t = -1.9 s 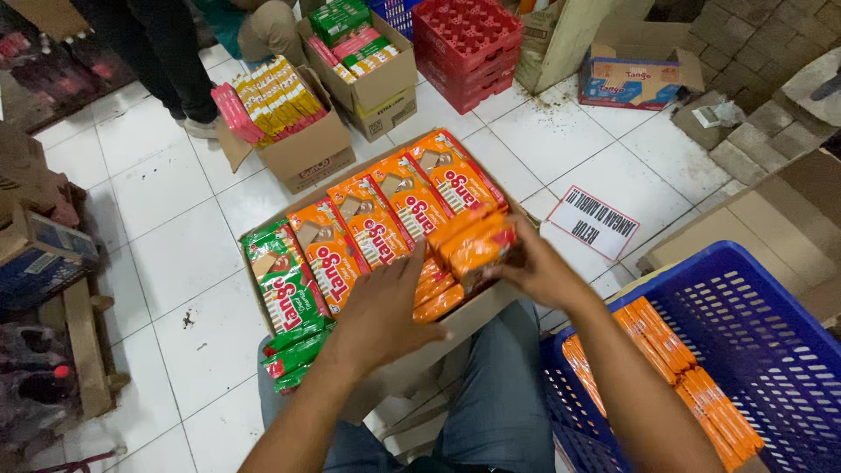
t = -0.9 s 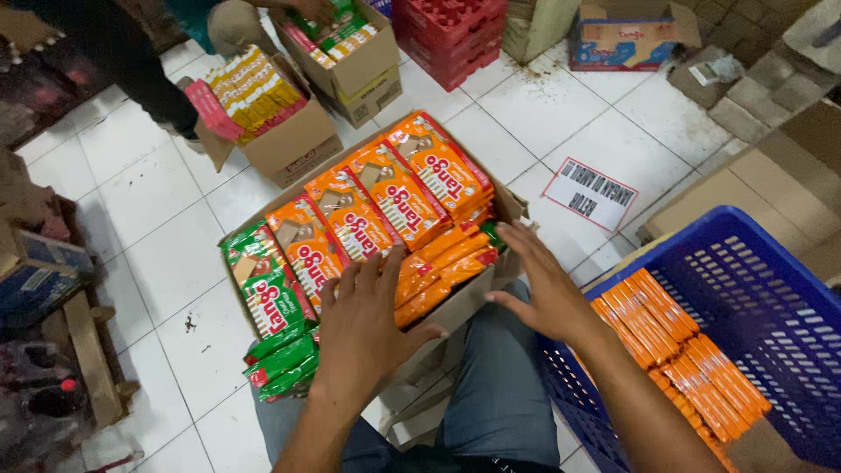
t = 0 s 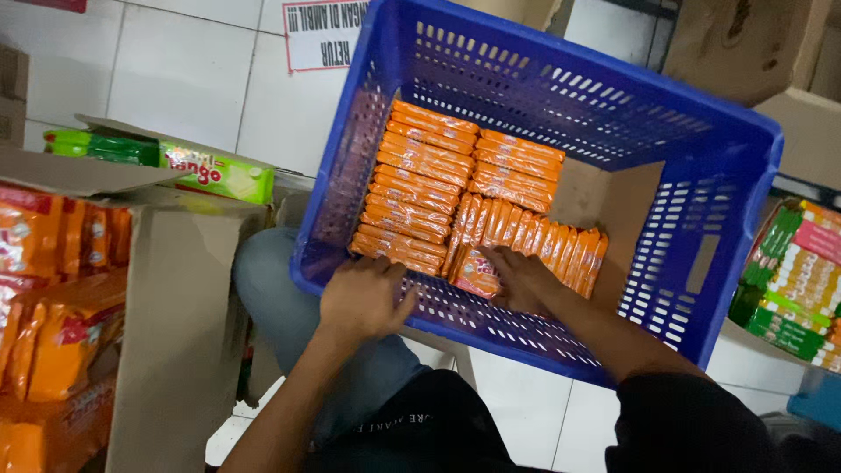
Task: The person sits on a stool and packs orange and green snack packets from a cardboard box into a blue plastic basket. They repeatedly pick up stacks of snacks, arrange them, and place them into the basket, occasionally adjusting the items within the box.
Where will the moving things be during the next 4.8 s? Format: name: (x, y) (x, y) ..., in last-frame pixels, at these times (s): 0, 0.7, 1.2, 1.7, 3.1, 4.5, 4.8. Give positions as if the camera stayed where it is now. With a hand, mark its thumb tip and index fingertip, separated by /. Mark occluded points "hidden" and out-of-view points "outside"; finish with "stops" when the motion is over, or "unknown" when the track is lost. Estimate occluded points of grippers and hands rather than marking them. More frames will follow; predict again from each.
stack of orange Tango wafer packets: (478, 267) (469, 244) outside outside outside stops
stack of orange Tango wafer packets: (585, 260) (585, 260) (585, 260) (585, 260) (585, 260) (567, 312) (590, 272)
left hand: (418, 298)/(400, 285) (412, 304)/(402, 291) (103, 400)/outside (68, 411)/outside (369, 387)/(352, 354) (395, 359)/(393, 343) (404, 367)/(398, 349)
right hand: (492, 311)/(480, 254) (482, 283)/(486, 231) (178, 215)/(31, 74) (14, 218)/outside (438, 271)/(439, 232) (561, 302)/(599, 266) (577, 304)/(615, 262)

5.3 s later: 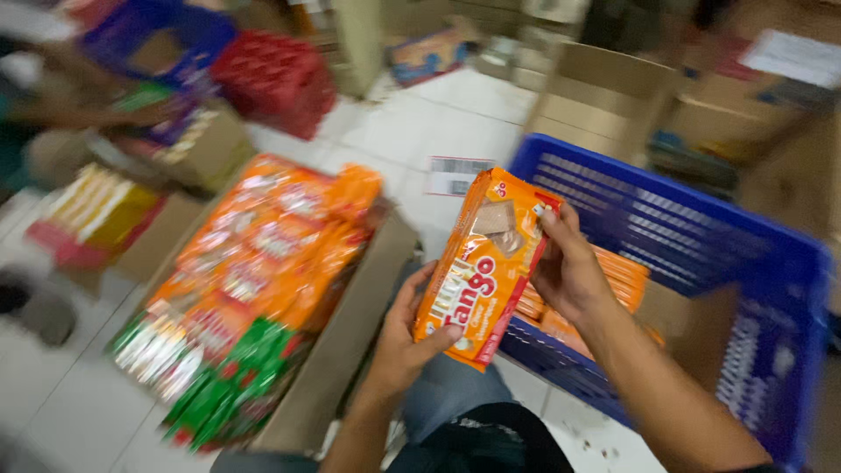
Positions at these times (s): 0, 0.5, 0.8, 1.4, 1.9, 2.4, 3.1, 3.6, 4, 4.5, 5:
stack of orange Tango wafer packets: (486, 267) (88, 321) (56, 360) (73, 330) (73, 320) (116, 311) stops
stack of orange Tango wafer packets: (659, 341) (659, 341) (659, 341) (659, 341) (659, 341) (659, 341) (659, 341) (639, 340) (658, 341) (594, 312) (76, 247)
left hand: (457, 339)/(435, 276) outside/(91, 432) (83, 433)/(31, 429) (113, 369)/(20, 354) (114, 369)/(16, 347) (107, 444)/(67, 462) (550, 354)/(519, 305) (572, 392)/(573, 335) (572, 394)/(571, 336) (555, 375)/(524, 290) (158, 342)/(125, 267)
right hand: (532, 224)/(533, 206) (140, 299)/(156, 255) (99, 344)/(87, 332) (151, 319)/(60, 313) (138, 328)/(42, 307) (437, 280)/(427, 238) (608, 339)/(594, 331) (627, 330)/(650, 324) (646, 334)/(685, 327) (616, 311)/(598, 245) (217, 293)/(109, 174)

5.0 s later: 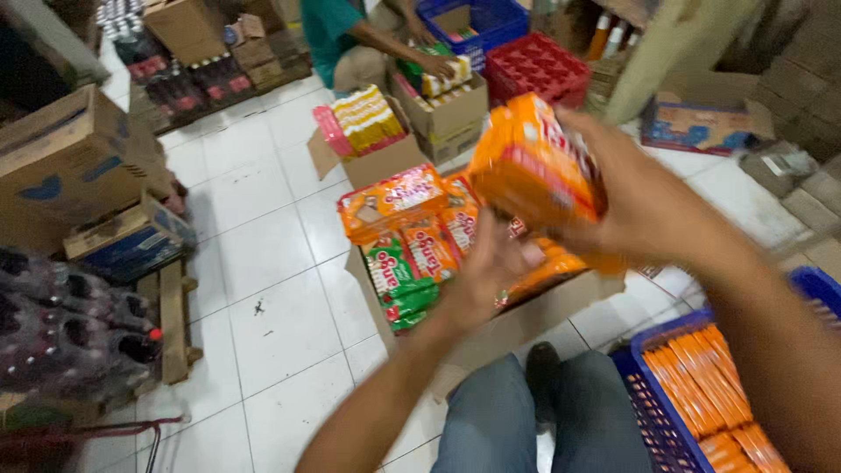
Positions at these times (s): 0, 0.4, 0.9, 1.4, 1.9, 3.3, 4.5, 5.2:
stack of orange Tango wafer packets: (392, 202) (410, 189) (438, 188) (438, 192) (386, 192) stops
stack of orange Tango wafer packets: (536, 164) (502, 152) (513, 167) (491, 154) stops
stack of orange Tango wafer packets: hidden hidden hidden hidden hidden outside (560, 278) (371, 197)
left hand: (531, 257)/(513, 189) (394, 238)/(378, 179) (413, 220)/(418, 181) (421, 227)/(419, 181) (707, 433)/(715, 391) (707, 457)/(703, 450) (509, 244)/(547, 239) (304, 180)/(317, 182)
right hand: (558, 245)/(559, 123) (522, 179)/(479, 148) (536, 200)/(495, 158) (526, 173)/(518, 114) (800, 420)/(815, 413) outside (616, 320)/(585, 273) (417, 236)/(390, 180)

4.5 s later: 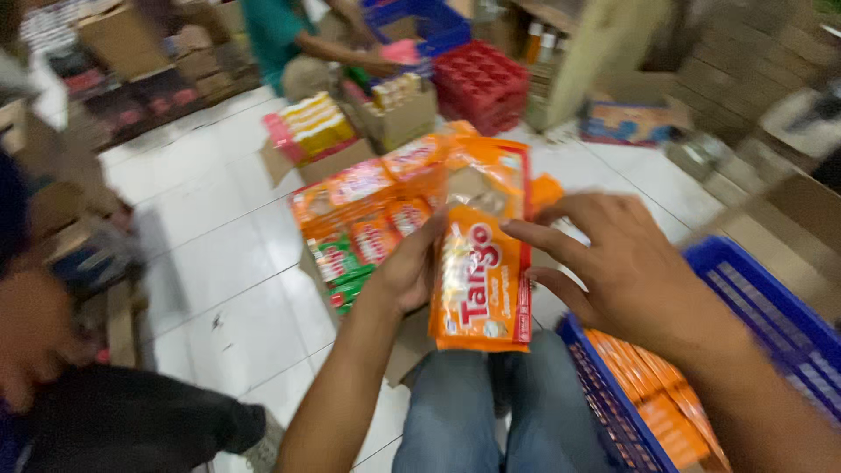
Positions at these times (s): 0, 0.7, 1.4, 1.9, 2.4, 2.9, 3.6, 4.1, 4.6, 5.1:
stack of orange Tango wafer packets: (481, 244) (349, 200) (346, 226) (346, 225) (347, 213) stops
stack of orange Tango wafer packets: (651, 443) (651, 443) (651, 443) (651, 443) (651, 443) (651, 443) (672, 459) (739, 415) (590, 282) (446, 159)
left hand: (445, 225)/(482, 220) (251, 183)/(266, 185) (314, 213)/(305, 192) (314, 215)/(304, 191) (555, 317)/(556, 285) (678, 436)/(648, 424) (669, 434)/(655, 423) (730, 421)/(713, 377) (568, 285)/(575, 259) (344, 183)/(327, 158)
right hand: (535, 280)/(503, 239) (367, 230)/(338, 178) (356, 252)/(329, 216) (362, 251)/(341, 215) (633, 360)/(634, 353) (704, 421)/(713, 411) (670, 430)/(681, 442) (777, 420)/(762, 421) (600, 331)/(593, 259) (462, 187)/(437, 138)

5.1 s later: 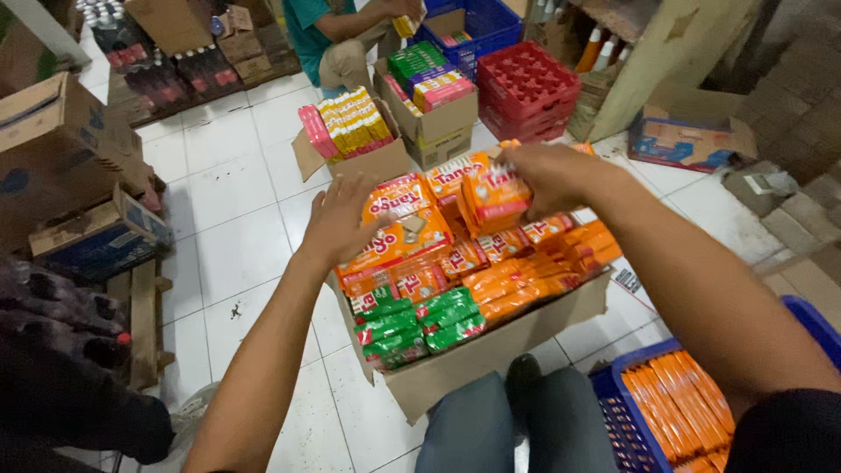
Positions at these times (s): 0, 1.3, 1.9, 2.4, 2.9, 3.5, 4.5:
stack of orange Tango wafer packets: outside outside outside outside outside (696, 287) (390, 269)
left hand: (398, 220)/(380, 187) (404, 235)/(401, 200) outside outside/(673, 466) outside/(678, 466) (456, 405)/(456, 387) (327, 312)/(338, 311)
right hand: (529, 234)/(505, 174) (527, 237)/(526, 188) outside outside/(671, 471) outside (732, 364)/(723, 262) (406, 290)/(377, 245)

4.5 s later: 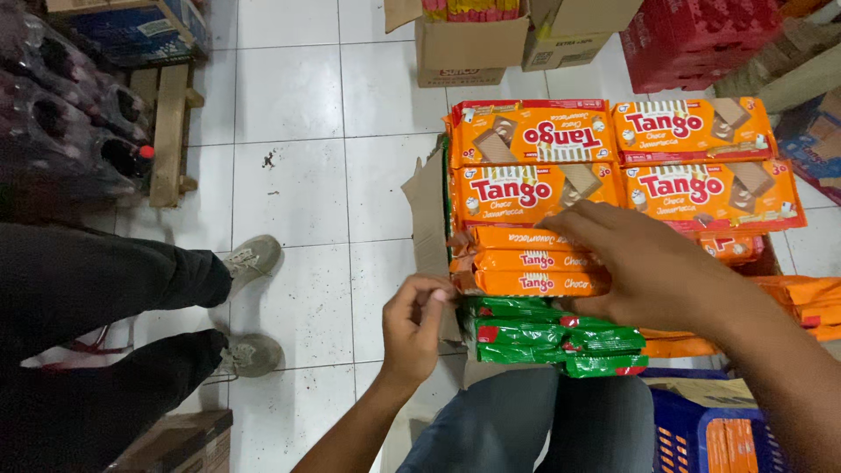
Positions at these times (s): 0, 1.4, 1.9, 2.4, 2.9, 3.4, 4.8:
stack of orange Tango wafer packets: (532, 261) (622, 297) stops
stack of orange Tango wafer packets: outside outside outside outside outside outside (706, 268)
left hand: (441, 297)/(453, 300) outside outside outside outside outside (626, 300)/(598, 226)
right hand: (561, 315)/(541, 231) outside outside outside outside outside (777, 301)/(771, 235)

